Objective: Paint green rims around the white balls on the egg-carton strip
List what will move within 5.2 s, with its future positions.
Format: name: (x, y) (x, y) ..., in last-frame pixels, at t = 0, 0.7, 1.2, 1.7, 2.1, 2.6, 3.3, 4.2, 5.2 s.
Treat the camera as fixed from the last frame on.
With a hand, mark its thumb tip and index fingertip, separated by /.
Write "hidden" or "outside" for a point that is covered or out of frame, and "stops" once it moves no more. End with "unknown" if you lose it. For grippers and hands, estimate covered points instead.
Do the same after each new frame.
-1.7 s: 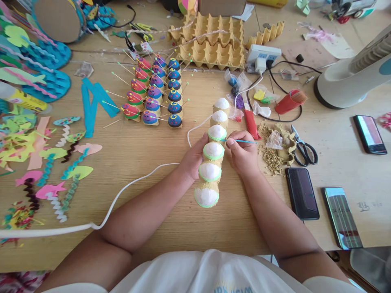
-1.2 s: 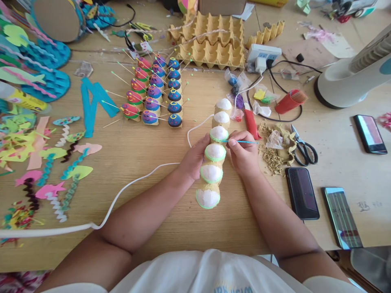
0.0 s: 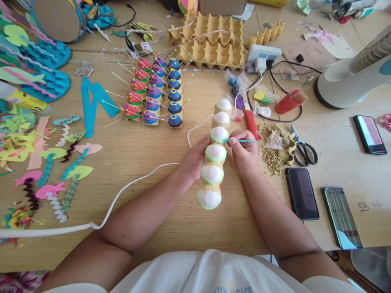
left hand: (212, 126)/(215, 141) (213, 129)/(216, 142) (210, 128)/(217, 143) (210, 127)/(216, 143) (212, 130)/(217, 140) (214, 130)/(217, 141) (211, 129)/(215, 142) (217, 132)/(219, 138) (216, 134)/(216, 140)
right hand: (229, 137)/(233, 142) (229, 139)/(233, 143) (231, 138)/(235, 142) (230, 137)/(234, 141) (228, 140)/(232, 144) (229, 141)/(234, 145) (228, 139)/(234, 144) (225, 141)/(230, 145) (223, 143)/(228, 145)

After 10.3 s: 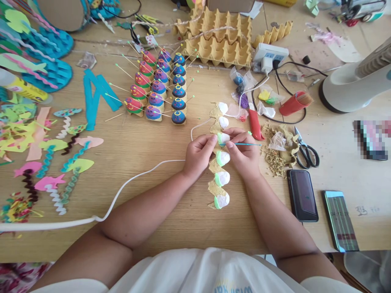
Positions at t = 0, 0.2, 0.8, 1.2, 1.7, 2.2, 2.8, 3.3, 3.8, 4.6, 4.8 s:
left hand: (218, 134)/(218, 144) (218, 134)/(219, 144) (218, 134)/(218, 146) (219, 131)/(218, 145) (217, 128)/(218, 141) (220, 129)/(224, 136) (216, 127)/(224, 126) (218, 129)/(225, 128) (214, 127)/(224, 125) (204, 125)/(219, 129) (204, 125)/(220, 132)

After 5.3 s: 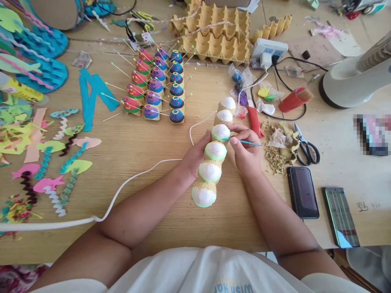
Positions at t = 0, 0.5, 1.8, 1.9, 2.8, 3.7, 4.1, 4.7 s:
left hand: (208, 127)/(221, 135) (205, 128)/(220, 138) (219, 131)/(220, 139) (218, 132)/(220, 139) (223, 135)/(222, 145) (221, 137)/(222, 146) stops

